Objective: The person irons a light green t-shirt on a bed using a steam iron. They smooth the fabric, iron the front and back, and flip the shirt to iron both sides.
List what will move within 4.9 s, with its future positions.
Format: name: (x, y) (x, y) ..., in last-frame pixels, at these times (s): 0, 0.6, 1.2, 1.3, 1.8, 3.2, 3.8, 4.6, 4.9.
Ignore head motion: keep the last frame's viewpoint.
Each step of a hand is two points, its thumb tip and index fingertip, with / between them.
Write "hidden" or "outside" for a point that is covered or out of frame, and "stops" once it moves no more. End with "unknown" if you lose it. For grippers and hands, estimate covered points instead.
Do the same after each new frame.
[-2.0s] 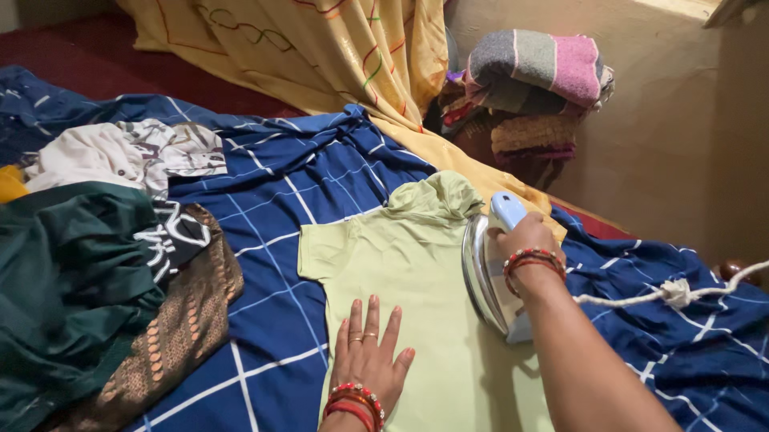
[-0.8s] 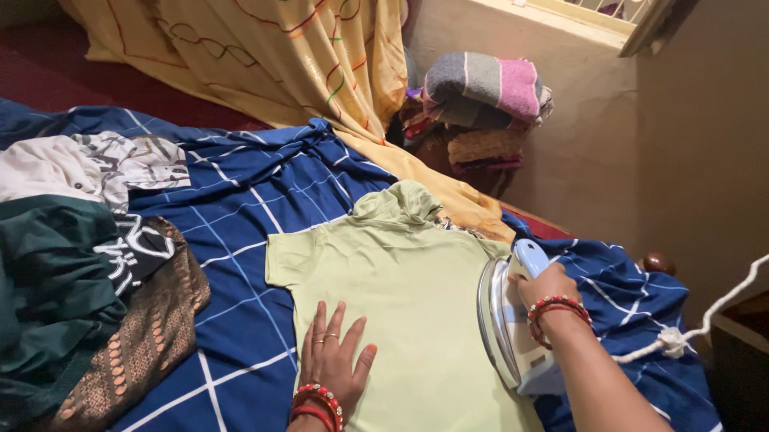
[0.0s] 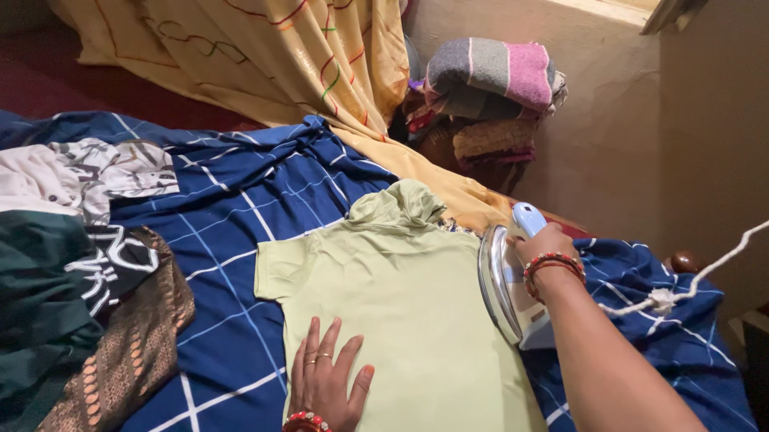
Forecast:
white and blue steam iron: (512, 282) (535, 296) (582, 352) (585, 352) (663, 307) (728, 381) (717, 373) (709, 348) (709, 348)
light green hooded t-shirt: (394, 330) (394, 330) (394, 330) (394, 330) (394, 330) (394, 330) (394, 330) (391, 381) (391, 372)
left hand: (367, 368)/(356, 337) (369, 370)/(359, 336) (383, 384)/(368, 336) (384, 389)/(370, 340) (383, 387)/(370, 343) (344, 379)/(318, 331) (326, 369)/(287, 334) outside/(281, 400) (313, 407)/(294, 371)
right hand: (507, 239)/(550, 238) (527, 256)/(564, 253) (556, 303)/(594, 300) (556, 303)/(583, 302) (633, 291)/(660, 285) (676, 366)/(717, 344) (665, 354)/(736, 349) outside (470, 315)/(483, 315)

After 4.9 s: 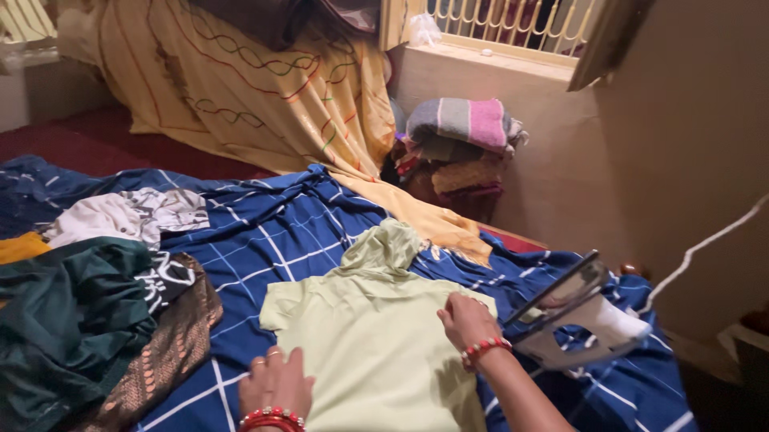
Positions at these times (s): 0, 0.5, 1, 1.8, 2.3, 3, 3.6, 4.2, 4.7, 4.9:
light green hooded t-shirt: (375, 358) (366, 348) (347, 344) (282, 330) (211, 302) (313, 315) (336, 222) (374, 186) (341, 191) (334, 83)
left hand: (311, 384)/(297, 358) (343, 361)/(335, 332) (334, 268)/(336, 274) (294, 145)/(308, 139) (288, 173)/(241, 167) (198, 72)/(259, 122) (106, 38)/(139, 17) (244, 138)/(244, 145) (166, 39)/(212, 36) outside
right hand: (439, 312)/(452, 312) (394, 297)/(415, 279) (332, 294)/(325, 287) (340, 244)/(361, 182) (427, 96)/(416, 88) (384, 215)/(379, 217) (470, 11)/outside (475, 130)/(475, 131) (465, 65)/(480, 84) outside

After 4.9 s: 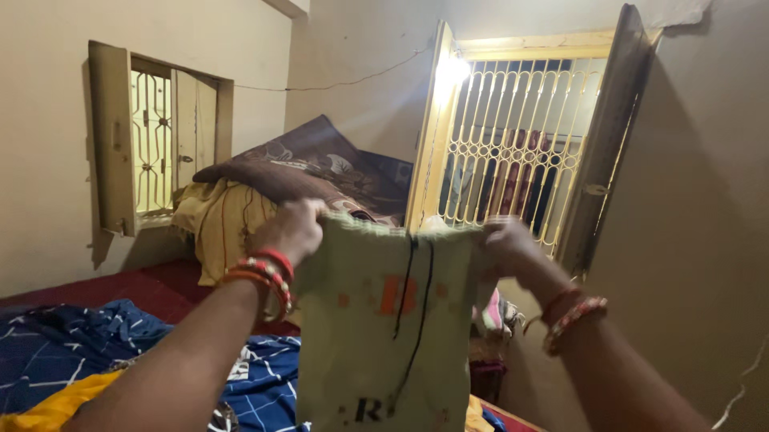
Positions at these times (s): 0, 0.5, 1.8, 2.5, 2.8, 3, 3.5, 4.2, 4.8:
light green hooded t-shirt: (384, 336) (374, 402) (375, 379) (465, 396) (426, 398) (399, 391) (365, 393) (365, 417) (382, 426)
left hand: (312, 221)/(327, 214) (312, 323)/(316, 318) (304, 283)/(322, 273) (459, 325)/(477, 286) (414, 324)/(424, 297) (402, 308)/(400, 303) (372, 291)/(373, 304) (341, 363)/(348, 375) (354, 350)/(379, 396)
right hand: (488, 245)/(476, 243) (451, 322)/(451, 319) (475, 305)/(476, 299) (454, 307)/(440, 306) (448, 291)/(440, 285) (466, 307)/(474, 292) (400, 388)/(394, 359) (424, 364)/(404, 372) (454, 352)/(446, 329)

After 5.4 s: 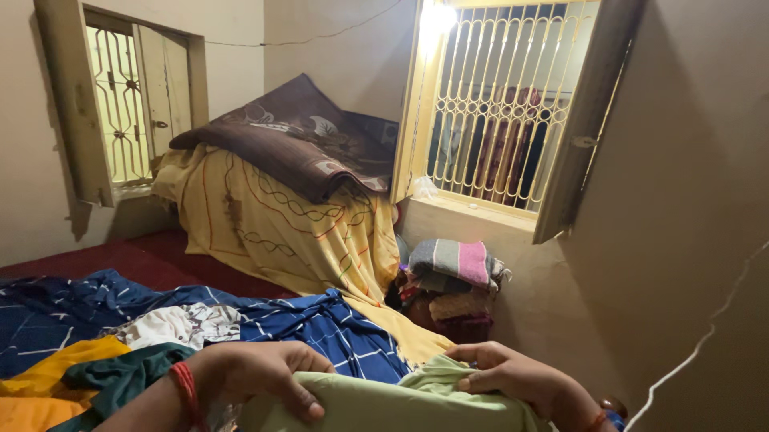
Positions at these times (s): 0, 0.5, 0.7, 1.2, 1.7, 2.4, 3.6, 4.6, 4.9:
light green hooded t-shirt: (390, 408) (343, 364) (342, 376) (348, 405) outside outside outside (357, 425) (357, 425)
left hand: (312, 416)/(330, 408) (299, 318)/(287, 287) (292, 389)/(279, 360) outside/(270, 421) outside outside outside/(327, 402) (329, 388)/(322, 369) (363, 407)/(364, 380)
right hand: (461, 389)/(435, 370) (405, 322)/(415, 279) (392, 399)/(405, 367) outside outside outside (447, 398)/(450, 396) (404, 388)/(419, 372) (364, 395)/(364, 373)

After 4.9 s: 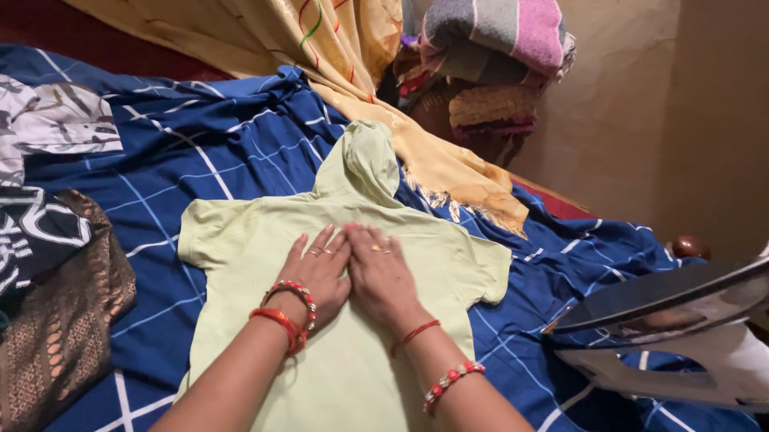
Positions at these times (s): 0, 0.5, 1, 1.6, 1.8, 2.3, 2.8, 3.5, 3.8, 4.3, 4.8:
left hand: (348, 276)/(350, 235) (283, 242)/(268, 207) (425, 295)/(416, 249) (437, 308)/(428, 259) (437, 307)/(428, 258) (436, 308)/(428, 259) (433, 309)/(427, 258) (436, 308)/(427, 258) (433, 310)/(427, 259) (438, 317)/(424, 257) (332, 274)/(304, 236)
right hand: (351, 263)/(350, 227) (395, 246)/(418, 217) (490, 290)/(504, 258) (489, 253)/(488, 241) (472, 259)/(475, 244) (458, 283)/(457, 255) (435, 299)/(452, 285) (497, 288)/(521, 260) (462, 280)/(470, 250) (448, 270)/(480, 249) (373, 275)/(405, 239)

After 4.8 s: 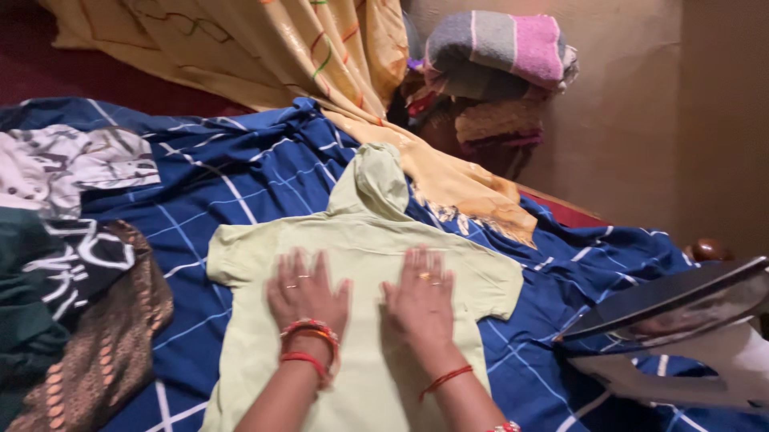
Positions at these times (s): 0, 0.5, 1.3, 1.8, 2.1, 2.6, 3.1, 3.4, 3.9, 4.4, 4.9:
left hand: (348, 284)/(320, 250) (228, 256)/(220, 252) (229, 277)/(213, 287) (240, 249)/(238, 248) (233, 267)/(232, 244) (205, 260)/(175, 242) (314, 274)/(286, 235) (303, 269)/(270, 235) (274, 321)/(244, 281) outside/(202, 374) outside
right hand: (386, 284)/(414, 249) (331, 305)/(355, 263) (331, 306)/(354, 266) (331, 307)/(354, 266) (329, 306)/(353, 264) (329, 305)/(351, 264) (351, 277)/(376, 244) (409, 276)/(443, 251) (425, 316)/(459, 286) (433, 397)/(471, 361) outside

